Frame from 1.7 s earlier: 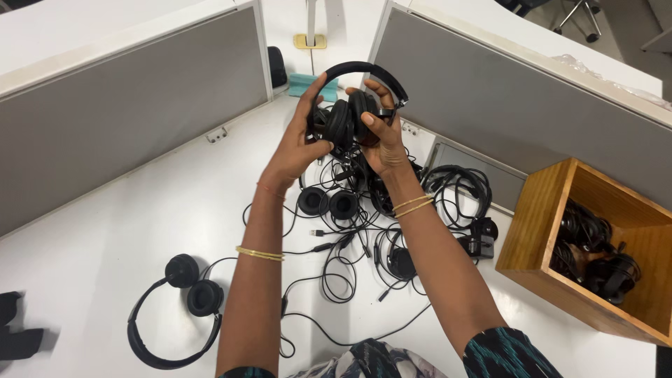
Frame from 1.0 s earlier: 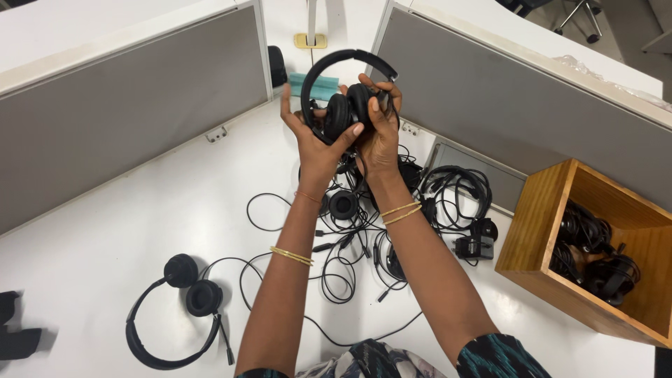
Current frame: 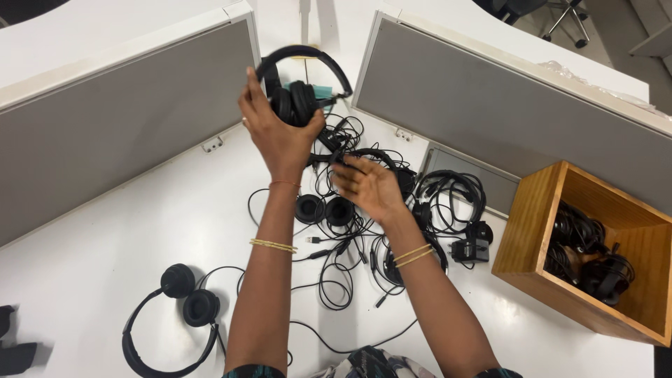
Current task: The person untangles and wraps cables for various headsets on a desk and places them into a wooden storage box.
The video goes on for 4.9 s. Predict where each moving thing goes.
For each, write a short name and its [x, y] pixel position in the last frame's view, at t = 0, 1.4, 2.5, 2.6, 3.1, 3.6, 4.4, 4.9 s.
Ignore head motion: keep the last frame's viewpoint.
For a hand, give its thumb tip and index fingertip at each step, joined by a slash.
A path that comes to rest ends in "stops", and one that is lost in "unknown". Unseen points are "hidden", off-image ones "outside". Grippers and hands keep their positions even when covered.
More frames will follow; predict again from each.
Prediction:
black folding headset with smooth headband: [299, 90] [187, 18] [307, 61] [305, 65] [315, 71] [336, 170] [333, 126] [336, 159]
left hand: [318, 113]/[247, 67] [221, 36]/outside [332, 90]/[244, 22] [329, 94]/[242, 26] [331, 103]/[261, 31] [322, 205]/[339, 138] [325, 153]/[324, 85] [328, 189]/[320, 130]
right hand: [363, 158]/[342, 155] [393, 169]/[386, 172] [315, 141]/[367, 100] [329, 128]/[403, 95] [313, 161]/[311, 175] [357, 132]/[367, 139] [356, 153]/[358, 179] [340, 124]/[355, 139]

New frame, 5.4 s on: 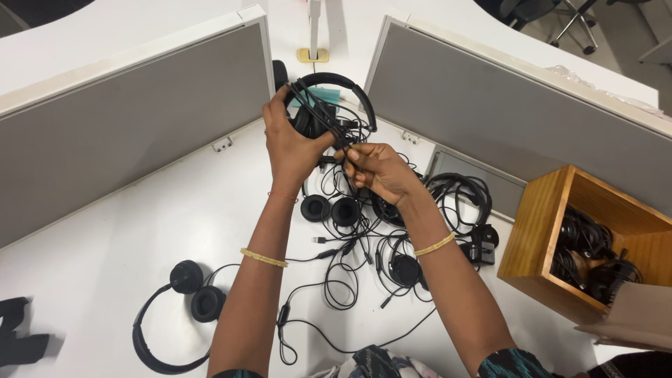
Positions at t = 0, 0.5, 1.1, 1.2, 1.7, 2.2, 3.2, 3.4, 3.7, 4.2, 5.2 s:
black folding headset with smooth headband: [328, 109] [334, 108] [336, 104] [334, 104] [357, 128] [368, 139] [568, 258] [578, 250] [608, 232] [574, 254] [574, 254]
black headset with worn headband and boom microphone: [330, 198] [330, 198] [330, 198] [330, 198] [330, 198] [330, 198] [330, 198] [330, 198] [330, 198] [330, 198] [336, 177]
left hand: [333, 132]/[287, 88] [344, 132]/[293, 87] [341, 130]/[290, 83] [338, 130]/[288, 88] [355, 161]/[330, 94] [348, 122]/[337, 106] [534, 250]/[522, 233] [537, 253]/[534, 230] [559, 251]/[565, 235] [358, 191]/[352, 176] [320, 161]/[318, 147]
right hand: [353, 153]/[344, 159] [360, 134]/[364, 129] [370, 132]/[372, 126] [381, 134]/[376, 129] [398, 126]/[390, 130] [369, 124]/[366, 124] [565, 271]/[559, 266] [554, 281]/[580, 273] [576, 259]/[600, 247] [375, 192]/[373, 175] [350, 187]/[367, 174]

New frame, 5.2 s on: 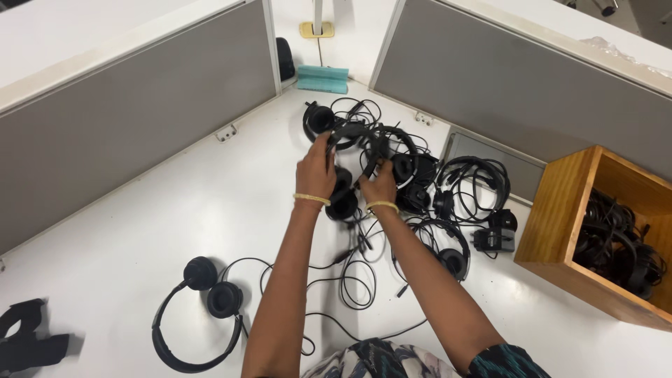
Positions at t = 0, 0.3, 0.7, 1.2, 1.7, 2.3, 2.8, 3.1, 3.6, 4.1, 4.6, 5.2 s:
black headset with worn headband and boom microphone: [349, 168] [371, 140] [407, 92] [397, 50] [393, 70] [376, 80] [353, 82] [317, 74] [279, 72] [329, 68] [371, 79] [392, 103]
left hand: [330, 151]/[328, 136] [343, 120]/[347, 97] [348, 60]/[351, 29] [321, 40]/[322, 5] [321, 65]/[326, 26] [325, 66]/[326, 31] [305, 76]/[303, 41] [263, 61]/[256, 35] [233, 67]/[219, 39] [261, 61]/[248, 29] [309, 80]/[280, 52] [343, 107]/[337, 96]
right hand: [362, 175]/[379, 161] [390, 144]/[417, 122] [406, 137]/[403, 122] [425, 128]/[431, 115] [392, 133]/[396, 113] [392, 126]/[388, 121] [361, 173]/[348, 163] [484, 120]/[465, 113] [494, 160]/[493, 154] [385, 201]/[388, 188] [380, 147]/[412, 71] [399, 135]/[408, 95]

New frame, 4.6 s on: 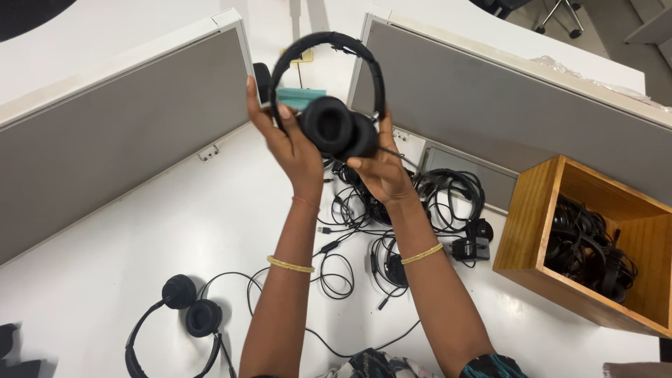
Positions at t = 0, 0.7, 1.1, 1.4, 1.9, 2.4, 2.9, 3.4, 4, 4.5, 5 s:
black headset with worn headband and boom microphone: [332, 103] [354, 124] [374, 123] [360, 121] [365, 123] [353, 113] [351, 109] [375, 103] [324, 115] [319, 124] [353, 149]
left hand: [281, 105]/[256, 81] [317, 128]/[310, 118] [377, 157]/[341, 115] [350, 132]/[329, 125] [331, 133]/[332, 126] [359, 137]/[332, 105] [367, 133]/[300, 117] [373, 160]/[343, 102] [328, 136]/[320, 107] [320, 144]/[315, 108] [367, 191]/[362, 144]
right hand: [350, 163]/[378, 94] [369, 152]/[377, 115] [401, 118]/[394, 115] [388, 114]/[378, 115] [376, 125]/[371, 113] [389, 118]/[378, 114] [367, 124]/[386, 114] [360, 127]/[381, 106] [352, 149]/[369, 111] [378, 145]/[377, 122] [370, 183]/[393, 139]

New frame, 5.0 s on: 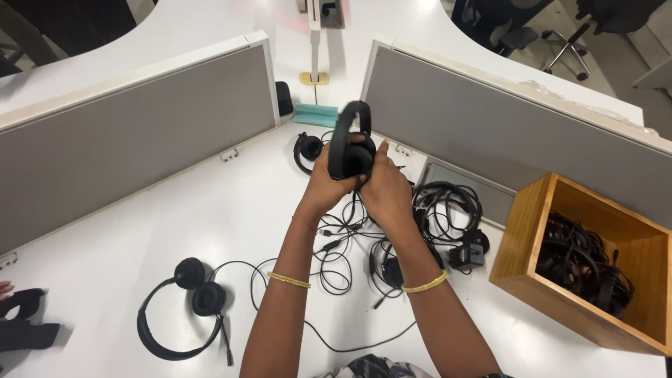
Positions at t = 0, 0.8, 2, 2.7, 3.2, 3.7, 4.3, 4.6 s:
black headset with worn headband and boom microphone: [354, 145] [329, 138] [358, 173] [374, 162] [369, 173] [339, 126] [356, 186] [336, 181]
left hand: [364, 181]/[361, 139] [299, 148]/[322, 134] [356, 183]/[362, 172] [387, 179]/[376, 155] [371, 191]/[372, 169] [329, 119]/[332, 121] [354, 178]/[359, 174] [335, 191]/[328, 185]
right hand: [369, 178]/[391, 140] [370, 188]/[368, 191] [400, 92]/[393, 107] [438, 93]/[424, 99] [429, 80]/[418, 96] [365, 158]/[355, 170] [364, 173]/[371, 179] [364, 136]/[381, 149]

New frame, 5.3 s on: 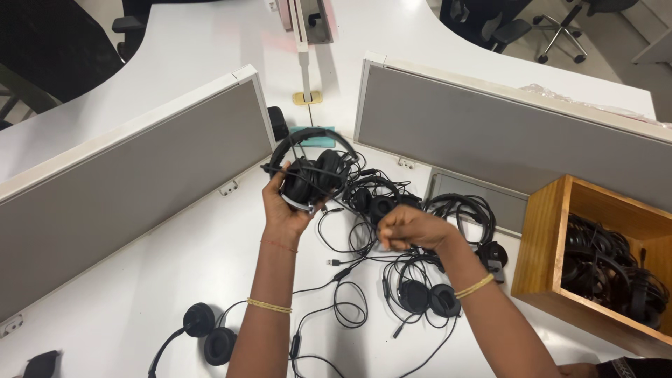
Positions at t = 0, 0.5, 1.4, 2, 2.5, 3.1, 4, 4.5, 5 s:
black headset with worn headband and boom microphone: [311, 170] [347, 241] [290, 168] [352, 216] [319, 168] [351, 211] [344, 192] [341, 178] [331, 175]
left hand: [286, 167]/[302, 166] [349, 224]/[346, 232] [259, 164]/[271, 157] [351, 200]/[348, 208] [289, 162]/[312, 159] [342, 192]/[347, 198] [323, 172]/[336, 177] [317, 160]/[322, 166] [312, 163]/[320, 170]
right hand: [383, 232]/[389, 246] [361, 192]/[380, 198] [400, 221]/[386, 234] [377, 173]/[383, 191] [364, 214]/[370, 230] [369, 174]/[362, 180] [366, 190]/[361, 154] [401, 162]/[361, 171] [343, 206]/[344, 220]

